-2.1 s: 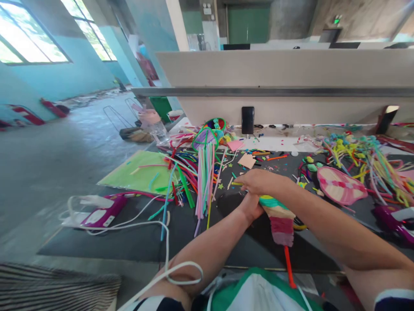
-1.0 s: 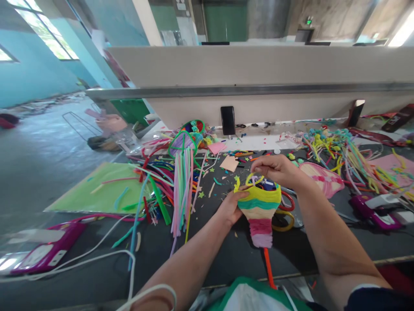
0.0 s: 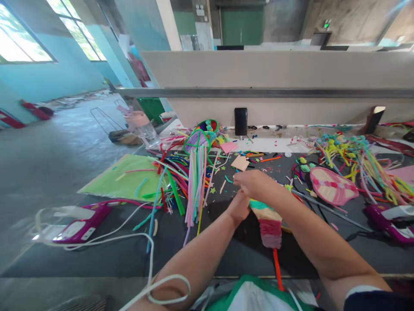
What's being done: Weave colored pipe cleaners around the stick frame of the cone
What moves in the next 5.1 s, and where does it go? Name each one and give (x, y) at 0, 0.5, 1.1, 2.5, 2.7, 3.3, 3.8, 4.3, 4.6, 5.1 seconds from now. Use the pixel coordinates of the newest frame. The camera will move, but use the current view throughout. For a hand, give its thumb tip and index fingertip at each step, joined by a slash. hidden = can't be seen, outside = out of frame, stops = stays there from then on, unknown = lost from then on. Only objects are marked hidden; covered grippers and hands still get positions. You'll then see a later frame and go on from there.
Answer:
striped woven pipe-cleaner cone with orange stem: (269, 223) (272, 217) (271, 217) (266, 214) (266, 215) (262, 216) (266, 216) (266, 219) stops
yellow pipe cleaner: (253, 182) (266, 179) (268, 175) (248, 177) (247, 178) (236, 180) (246, 183) (256, 172) (255, 170) (273, 174)
left hand: (254, 187)/(254, 185) (264, 194)/(265, 189) (262, 193)/(263, 187) (259, 188)/(262, 185) (260, 189)/(262, 184) (260, 190)/(257, 186) (256, 184)/(247, 175) (263, 178)/(258, 187) (263, 177)/(259, 184) (261, 184)/(269, 176)
right hand: (239, 184)/(239, 187) (266, 166)/(266, 173) (267, 158)/(270, 168) (265, 180)/(265, 181) (264, 181)/(264, 183) (263, 182)/(263, 181) (266, 184)/(265, 183) (264, 185)/(261, 182) (260, 189)/(260, 190) (263, 185)/(263, 188)

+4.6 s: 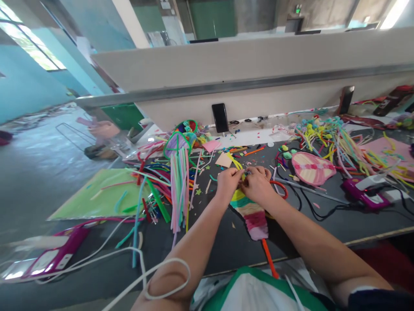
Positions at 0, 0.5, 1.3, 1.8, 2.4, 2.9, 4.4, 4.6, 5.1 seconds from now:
striped woven pipe-cleaner cone with orange stem: (252, 213) (252, 214) (254, 212) (257, 204) (255, 200) (254, 200) (252, 199) stops
yellow pipe cleaner: (237, 165) (253, 166) (245, 169) (258, 171) (259, 167) (258, 169) (258, 166) (259, 166) (256, 169)
left hand: (244, 171)/(241, 179) (243, 179)/(249, 170) (239, 179)/(242, 182) (245, 177)/(246, 176) (252, 180)/(254, 172) (251, 179)/(251, 169) (250, 180)/(251, 170) stops
right hand: (244, 184)/(245, 184) (246, 179)/(247, 181) (249, 181)/(249, 182) (258, 171)/(261, 173) (258, 168)/(257, 168) (257, 169)/(255, 168) (257, 170)/(256, 170) stops

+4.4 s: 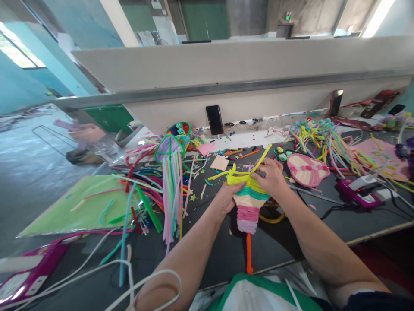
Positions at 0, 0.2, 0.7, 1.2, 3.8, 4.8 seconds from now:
striped woven pipe-cleaner cone with orange stem: (249, 204) (249, 204) (248, 204) (248, 206) (253, 214) (250, 217)
yellow pipe cleaner: (255, 169) (255, 170) (253, 172) (254, 169) (258, 175) (245, 177)
left hand: (247, 185)/(248, 173) (247, 185)/(248, 174) (247, 185)/(247, 176) (248, 186)/(248, 177) (247, 186)/(250, 188) (245, 167)/(248, 170)
right hand: (253, 173)/(252, 173) (254, 173)/(252, 174) (253, 175)/(252, 177) (253, 174)/(252, 176) (253, 186)/(248, 185) (247, 188)/(248, 189)

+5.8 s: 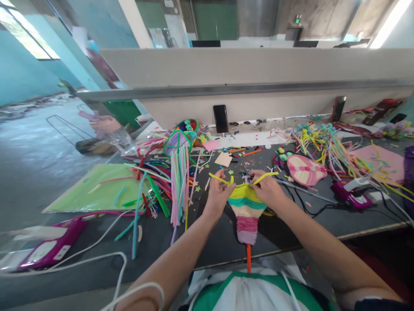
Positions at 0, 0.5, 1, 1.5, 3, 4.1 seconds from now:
striped woven pipe-cleaner cone with orange stem: (247, 213) (245, 192) (261, 197) (258, 201) (255, 203) (255, 206)
yellow pipe cleaner: (250, 183) (251, 165) (274, 176) (270, 183) (268, 188) (268, 189)
left hand: (233, 184)/(224, 171) (241, 169)/(243, 165) (265, 176)/(266, 171) (263, 180)/(263, 177) (256, 176)/(258, 179) (261, 184)/(258, 183)
right hand: (253, 183)/(250, 187) (263, 163)/(258, 158) (268, 171)/(267, 172) (267, 179)/(268, 177) (265, 182)/(266, 182) (264, 183)/(263, 183)

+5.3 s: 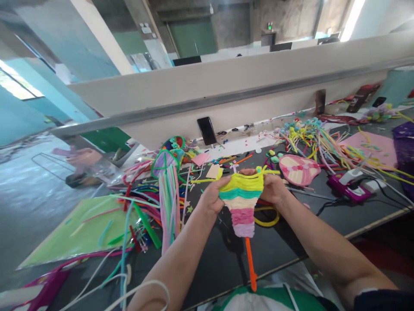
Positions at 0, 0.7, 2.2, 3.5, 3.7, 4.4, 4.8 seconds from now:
striped woven pipe-cleaner cone with orange stem: (242, 202) (239, 201) (236, 200) (235, 208) (236, 211) (237, 213) (236, 215)
yellow pipe cleaner: (245, 176) (237, 176) (234, 177) (236, 185) (240, 187) stops
left hand: (232, 178)/(236, 176) (230, 177)/(234, 175) (220, 179)/(222, 175) (229, 178)/(229, 163) (235, 183)/(240, 182) (238, 189)/(239, 190) (238, 191)/(240, 190)
right hand: (262, 183)/(247, 175) (249, 176)/(247, 176) (248, 181)/(248, 179) (244, 187)/(244, 185) (244, 188)/(244, 186) (246, 182)/(246, 182) (245, 182)/(249, 183)

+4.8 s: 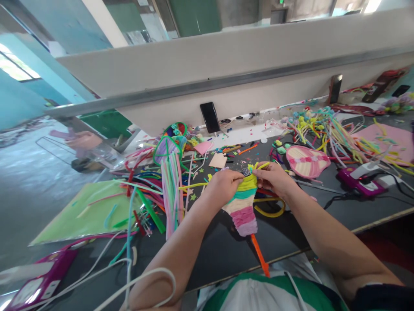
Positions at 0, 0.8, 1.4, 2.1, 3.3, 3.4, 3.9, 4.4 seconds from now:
right hand: (252, 172)/(255, 174) (250, 173)/(254, 174) (252, 173)/(251, 173) (253, 177)/(255, 177) (251, 175)/(249, 178) stops

